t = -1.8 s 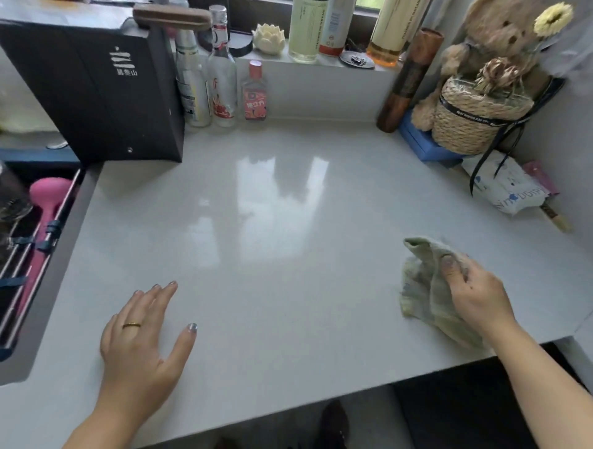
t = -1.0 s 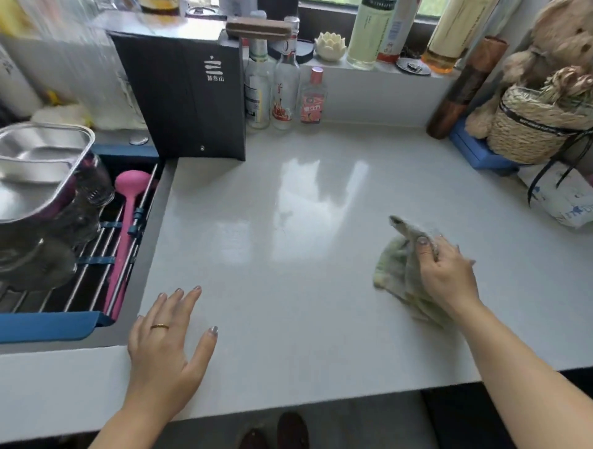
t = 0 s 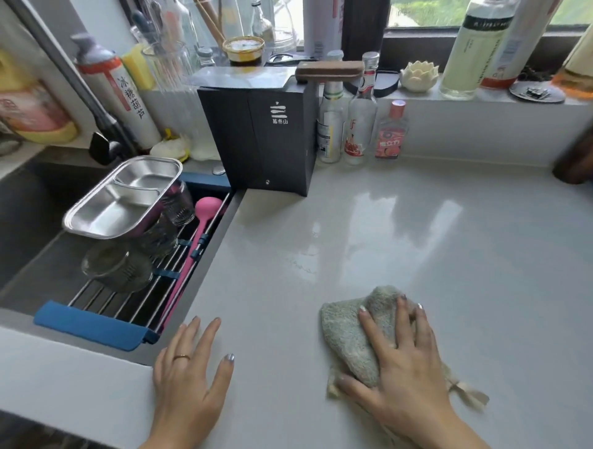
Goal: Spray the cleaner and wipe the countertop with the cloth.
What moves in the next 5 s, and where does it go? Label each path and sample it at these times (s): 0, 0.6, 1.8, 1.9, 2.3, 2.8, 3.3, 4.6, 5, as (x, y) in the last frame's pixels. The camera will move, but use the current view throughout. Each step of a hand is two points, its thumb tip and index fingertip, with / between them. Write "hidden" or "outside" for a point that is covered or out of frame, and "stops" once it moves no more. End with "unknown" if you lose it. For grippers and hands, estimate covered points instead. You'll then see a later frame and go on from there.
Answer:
gray-green cleaning cloth: (369, 343) (301, 261) (228, 224) (211, 259) (185, 368) (407, 389) (453, 439) (17, 344) (123, 350)
left hand: (228, 358)/(220, 316) (204, 331)/(205, 292) (148, 342)/(143, 291) (145, 345)/(140, 293) (138, 354)/(157, 301) (266, 415)/(261, 339) (200, 406)/(198, 343) outside (46, 322)/(50, 291)
right hand: (335, 373)/(357, 300) (291, 263)/(291, 237) (212, 230)/(218, 220) (192, 270)/(198, 255) (174, 378)/(182, 353) (382, 402)/(422, 348) outside/(463, 404) (3, 353)/(34, 313) (108, 365)/(140, 329)

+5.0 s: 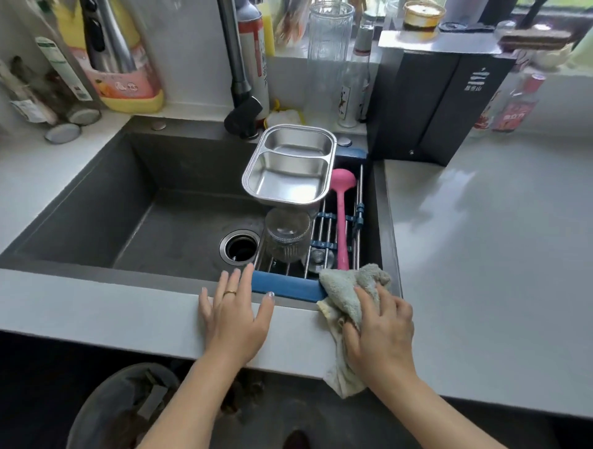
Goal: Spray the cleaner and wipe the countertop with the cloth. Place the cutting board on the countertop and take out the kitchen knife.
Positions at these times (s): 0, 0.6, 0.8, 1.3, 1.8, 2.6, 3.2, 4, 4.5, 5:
gray-green cleaning cloth: (350, 310) (341, 314) (380, 333) (536, 323) outside (578, 204) outside outside stops
left hand: (266, 288)/(247, 259) (283, 299)/(264, 260) (301, 307)/(283, 269) (531, 328)/(501, 278) outside outside/(527, 229) outside outside outside unknown
right hand: (343, 324)/(357, 290) (339, 333)/(350, 298) (351, 377)/(377, 334) (529, 327)/(540, 293) outside (561, 212)/(563, 186) outside outside outside unknown

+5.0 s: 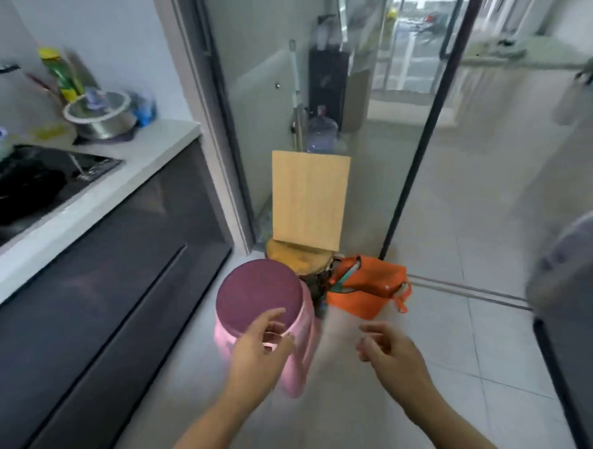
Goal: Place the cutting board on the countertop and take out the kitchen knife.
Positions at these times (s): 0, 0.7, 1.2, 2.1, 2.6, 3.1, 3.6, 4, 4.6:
wooden cutting board: (309, 200) (309, 200) (307, 196) (296, 173) (223, 309) outside hidden hidden hidden
left hand: (287, 338)/(288, 314) (326, 189)/(318, 181) (327, 181)/(313, 179) (306, 212)/(279, 208) unknown
right hand: (360, 342)/(354, 333) (363, 174)/(361, 171) (327, 171)/(324, 155) (305, 138)/(309, 133) unknown

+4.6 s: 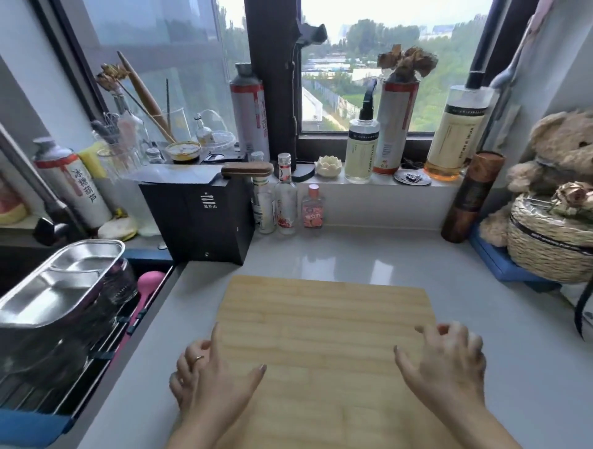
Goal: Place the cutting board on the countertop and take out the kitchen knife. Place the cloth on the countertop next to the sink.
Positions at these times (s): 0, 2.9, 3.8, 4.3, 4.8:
gray-green cleaning cloth: hidden (568, 377) outside outside outside
wooden cutting board: (326, 370) (352, 384) hidden hidden hidden
left hand: (262, 359)/(218, 319) (385, 413)/(369, 369) outside outside outside
right hand: (393, 343)/(414, 325) (568, 375)/(553, 348) outside outside outside

